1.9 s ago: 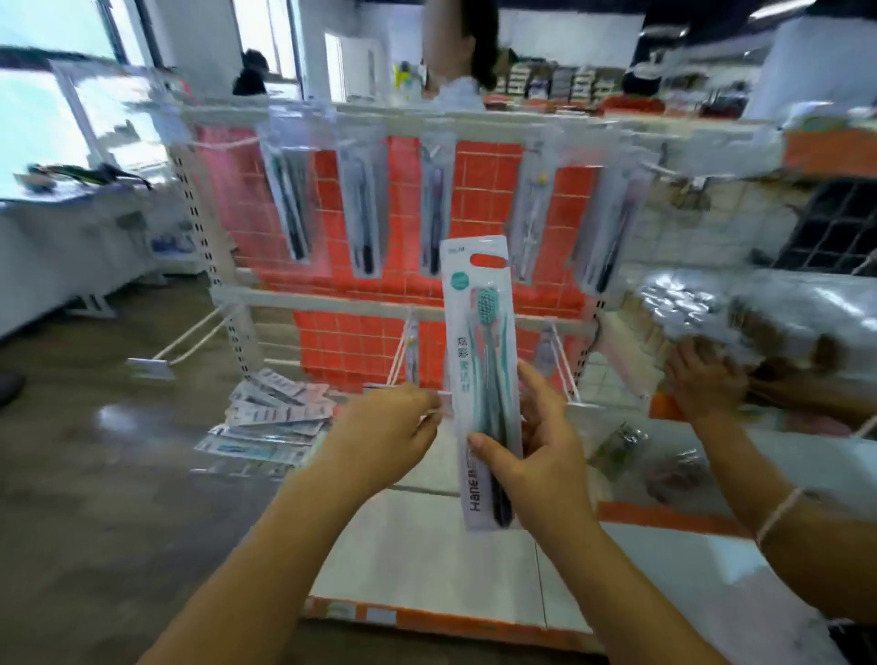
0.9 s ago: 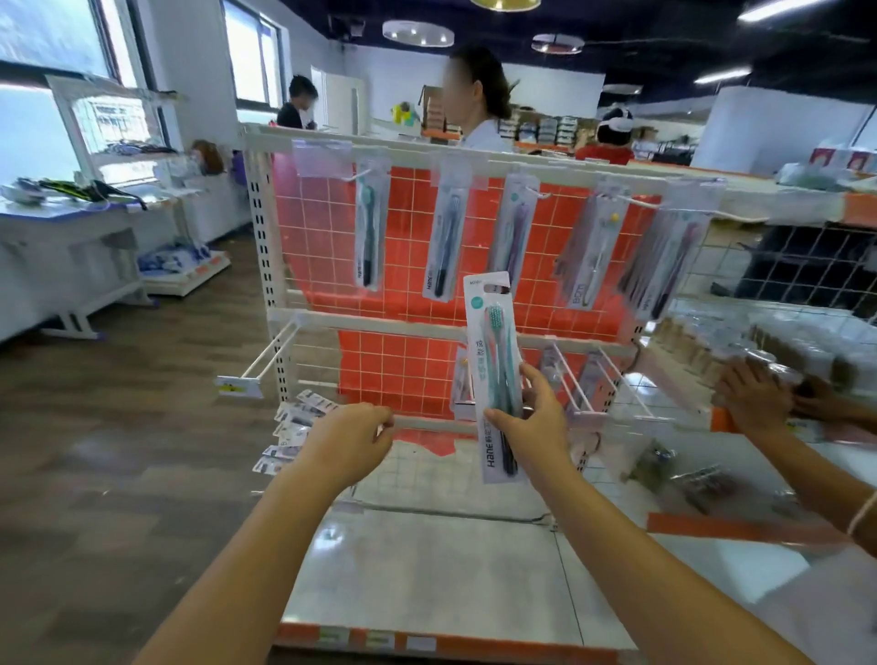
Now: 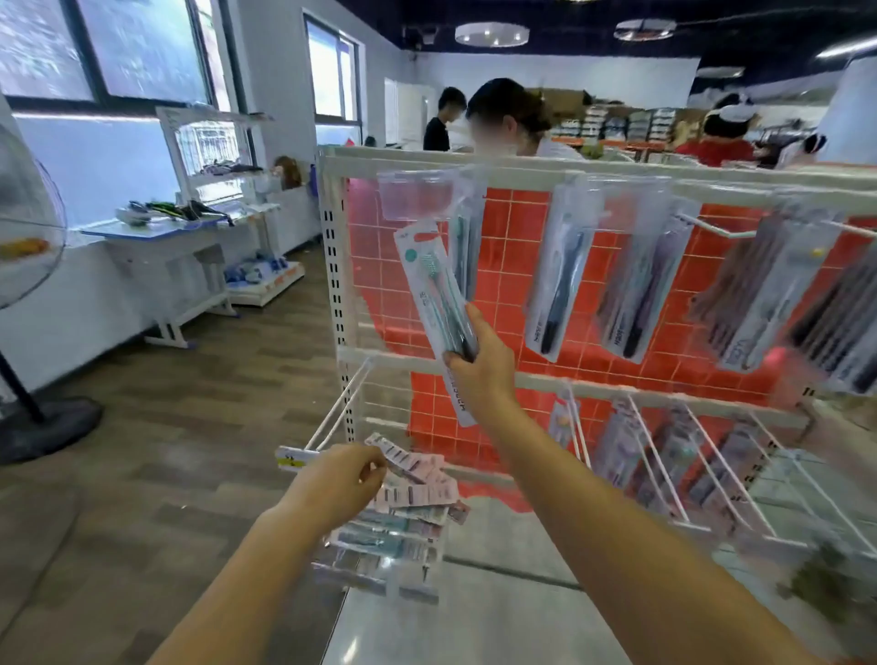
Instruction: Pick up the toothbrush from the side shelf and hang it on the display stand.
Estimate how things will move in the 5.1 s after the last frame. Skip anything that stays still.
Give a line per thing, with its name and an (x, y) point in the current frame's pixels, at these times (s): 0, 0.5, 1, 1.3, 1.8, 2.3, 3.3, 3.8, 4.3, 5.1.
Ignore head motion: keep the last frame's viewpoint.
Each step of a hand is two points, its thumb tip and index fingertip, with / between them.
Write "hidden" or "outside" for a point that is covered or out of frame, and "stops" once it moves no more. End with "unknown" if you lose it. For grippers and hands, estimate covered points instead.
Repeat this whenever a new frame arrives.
green toothbrush pack: (441, 322) (437, 302) (470, 333) (436, 313) (438, 307) (431, 306) (448, 303) (469, 270) stops
left hand: (380, 459)/(384, 466) (381, 425)/(386, 429) (373, 420)/(382, 421) (391, 415)/(398, 419) (402, 418)/(408, 424) (394, 420)/(397, 429) (394, 422)/(400, 427) (398, 418)/(404, 422) (405, 418)/(410, 421) (398, 442)/(401, 446)
right hand: (450, 352)/(470, 298) (439, 334)/(462, 289) (456, 351)/(479, 317) (436, 340)/(450, 300) (438, 330)/(456, 293) (424, 328)/(449, 296) (430, 322)/(444, 313) (463, 284)/(487, 269) (447, 312)/(463, 306) (422, 427)/(433, 425)

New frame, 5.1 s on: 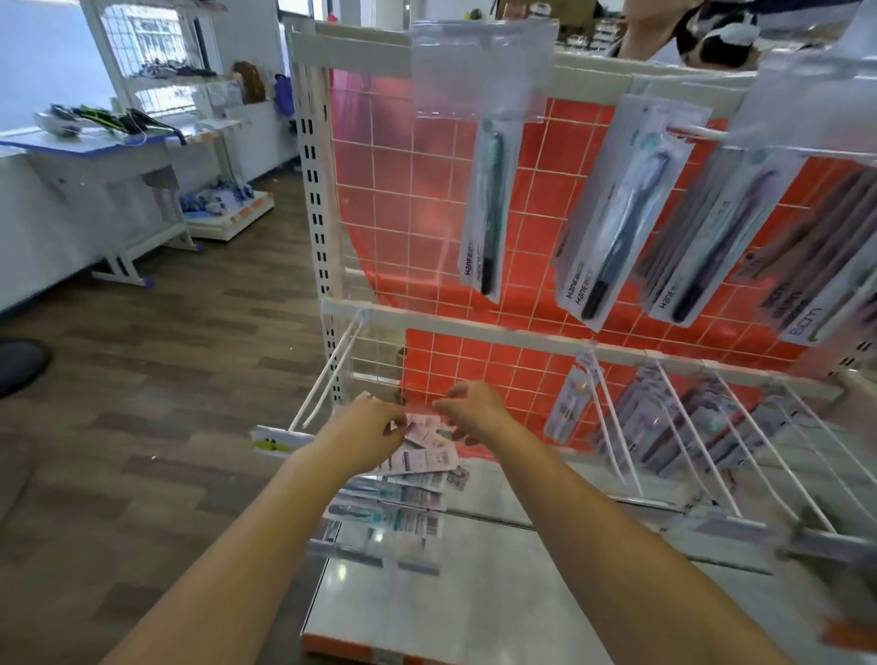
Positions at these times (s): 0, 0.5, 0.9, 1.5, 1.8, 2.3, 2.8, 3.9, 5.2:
blue toothbrush pack: (388, 494) (388, 494) (388, 494) (388, 494) (388, 494) (383, 508) (379, 511) (410, 483) (543, 428)
blue toothbrush pack: (381, 517) (381, 517) (381, 517) (381, 517) (381, 517) (372, 529) (369, 526) (389, 490) (453, 399)
left hand: (405, 421)/(408, 423) (382, 464)/(387, 467) (332, 501)/(336, 503) (323, 579)/(329, 584) (319, 615)/(324, 622) (337, 652)/(344, 656) outside (343, 569)/(345, 554) (449, 438)/(467, 419)
right hand: (433, 402)/(443, 397) (418, 457)/(425, 454) (403, 492)/(407, 490) (389, 528)/(389, 494) (381, 536)/(384, 485) (384, 540)/(385, 496) (384, 544)/(383, 510) (402, 513)/(403, 494) (519, 459)/(519, 409)

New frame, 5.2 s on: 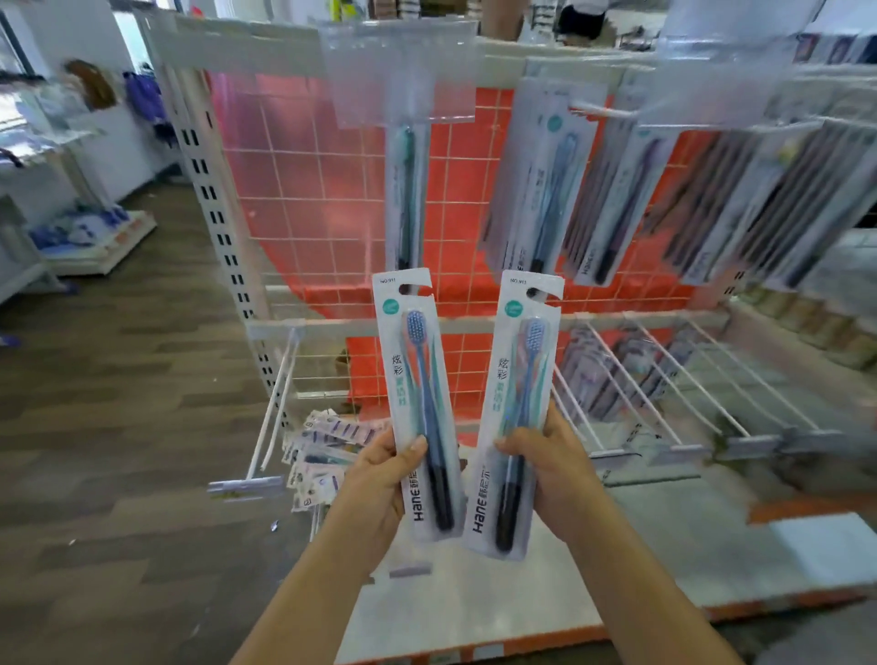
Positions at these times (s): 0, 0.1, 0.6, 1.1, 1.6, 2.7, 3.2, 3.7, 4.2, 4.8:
blue toothbrush pack: (514, 414) (510, 412) (527, 423) (585, 283) (613, 241) (568, 207) (590, 189) stops
blue toothbrush pack: (419, 404) (411, 404) (428, 421) (482, 358) (494, 355) (490, 366) (493, 361) (517, 330) (537, 236) (568, 227)
left hand: (426, 445)/(439, 422) (416, 446)/(430, 418) (426, 464)/(444, 434) (491, 394)/(501, 370) (504, 385)/(512, 368) (503, 398)/(512, 379) (506, 396)/(511, 373) (507, 383)/(512, 384) (467, 390)/(462, 398) (487, 399)/(487, 407)
right hand: (498, 449)/(487, 400) (493, 456)/(484, 405) (498, 423)/(499, 392) (550, 290)/(553, 274) (585, 246)/(583, 234) (549, 261)/(547, 284) (520, 348)/(515, 338) (511, 355)/(518, 340) (554, 236)/(553, 218) (583, 233)/(586, 221)

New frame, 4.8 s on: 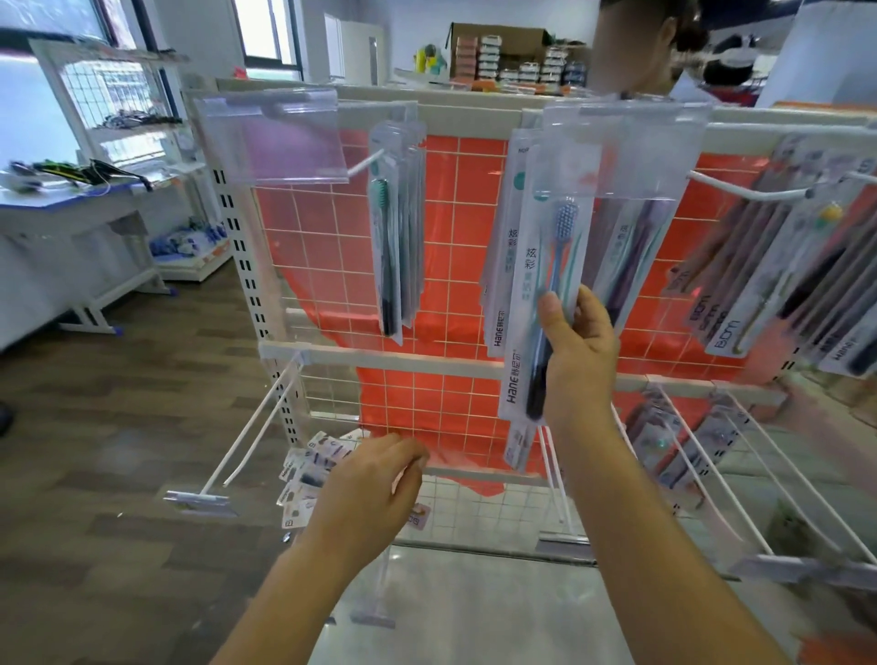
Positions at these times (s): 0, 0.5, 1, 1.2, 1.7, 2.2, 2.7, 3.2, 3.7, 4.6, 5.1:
blue toothbrush pack: (548, 281) (536, 259) (531, 268) stops
purple toothbrush pack: hidden hidden hidden hidden hidden hidden hidden hidden (327, 505) (337, 541) (355, 548)
white and red BOM toothbrush pack: (323, 509) (323, 509) (323, 509) (323, 509) (323, 509) (323, 509) (323, 509) (323, 509) (321, 514) (316, 533) (333, 537)
left hand: (422, 456)/(428, 464) (428, 463)/(430, 471) (454, 466)/(460, 469) (444, 481)/(453, 477) (336, 550)/(342, 544) (262, 604)/(269, 605) (289, 650)/(292, 654) outside outside outside (304, 651)/(311, 641)
right hand: (542, 291)/(543, 280) (531, 277)/(535, 310) (519, 372)/(519, 391) (489, 409)/(487, 425) (359, 504)/(358, 511) (305, 582)/(310, 567) (351, 540)/(346, 514) (367, 535)/(365, 488) (365, 530)/(361, 497) (368, 542)/(370, 538) (393, 568)/(397, 565)

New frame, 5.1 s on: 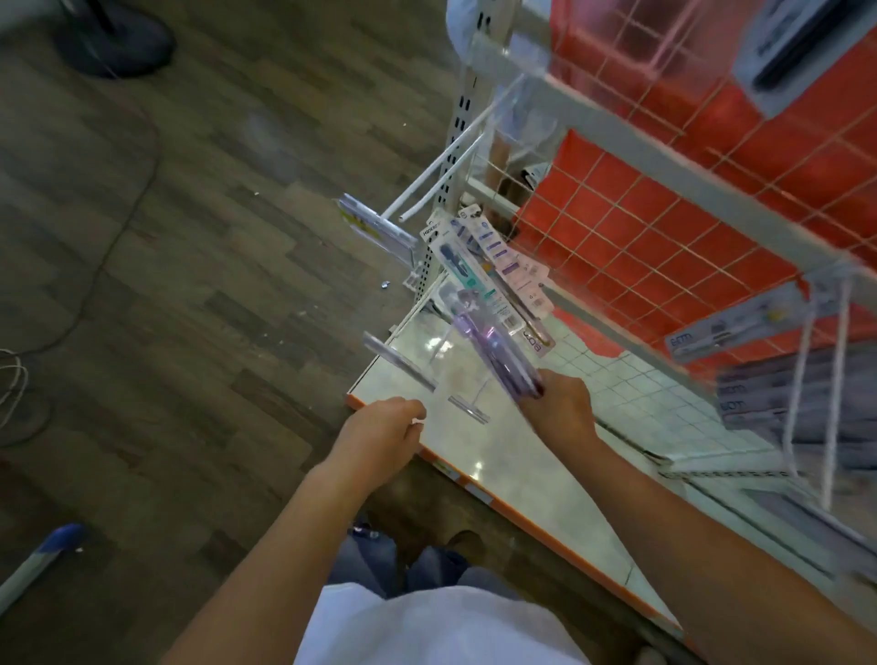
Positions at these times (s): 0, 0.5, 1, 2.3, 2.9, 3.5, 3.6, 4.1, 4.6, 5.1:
purple toothbrush pack: (491, 350) (588, 329) (671, 243) (766, 301) (695, 290) (780, 342) (782, 351) (853, 371) outside outside
white and red BOM toothbrush pack: (504, 343) (705, 380) outside outside outside outside outside hidden hidden hidden
left hand: (422, 415)/(427, 407) (555, 385)/(556, 358) (675, 381)/(667, 274) (826, 492)/(720, 313) (678, 400)/(690, 303) (750, 460)/(753, 353) (729, 455)/(757, 364) (753, 472)/(812, 386) outside outside
right hand: (523, 389)/(525, 387) (588, 396)/(607, 374) (652, 344)/(679, 311) (791, 526)/(750, 389) (791, 481)/(760, 365) (841, 526)/(857, 449) (862, 554)/outside outside outside outside

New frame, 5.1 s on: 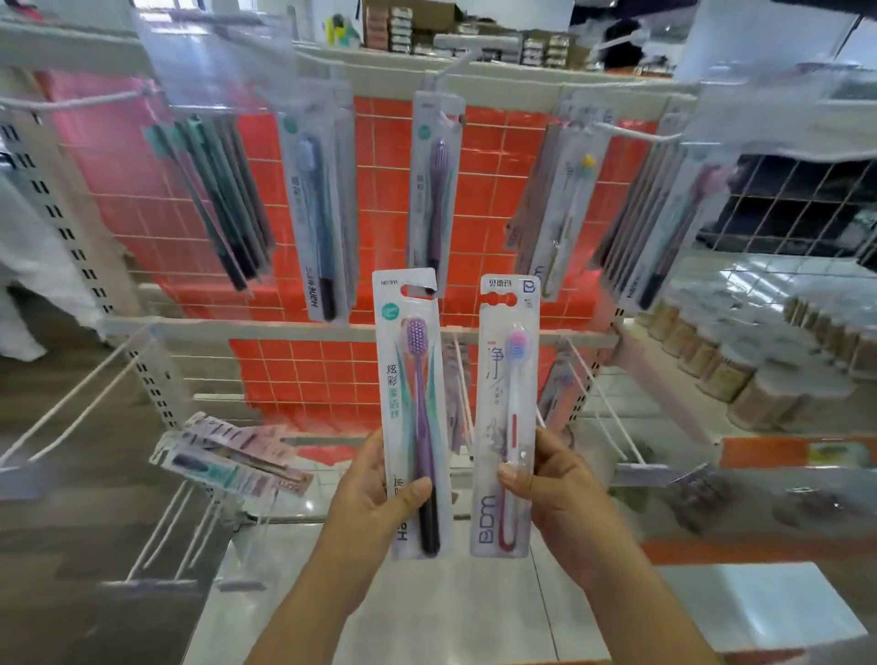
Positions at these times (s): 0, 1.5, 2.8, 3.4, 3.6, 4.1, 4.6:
purple toothbrush pack: (412, 413) (439, 236) (429, 205) stops
white and red BOM toothbrush pack: (504, 415) (546, 390) (516, 410) (462, 438) (461, 442) (701, 571) outside
left hand: (439, 480)/(420, 421) (453, 301)/(415, 240) (411, 402)/(396, 389) (349, 458)/(349, 449) (341, 481)/(339, 468) (520, 528)/(497, 504) outside/(743, 607)
right hand: (494, 480)/(485, 429) (534, 438)/(523, 396) (504, 463)/(499, 418) (438, 498)/(439, 440) (441, 505)/(436, 447) outside/(646, 565) outside

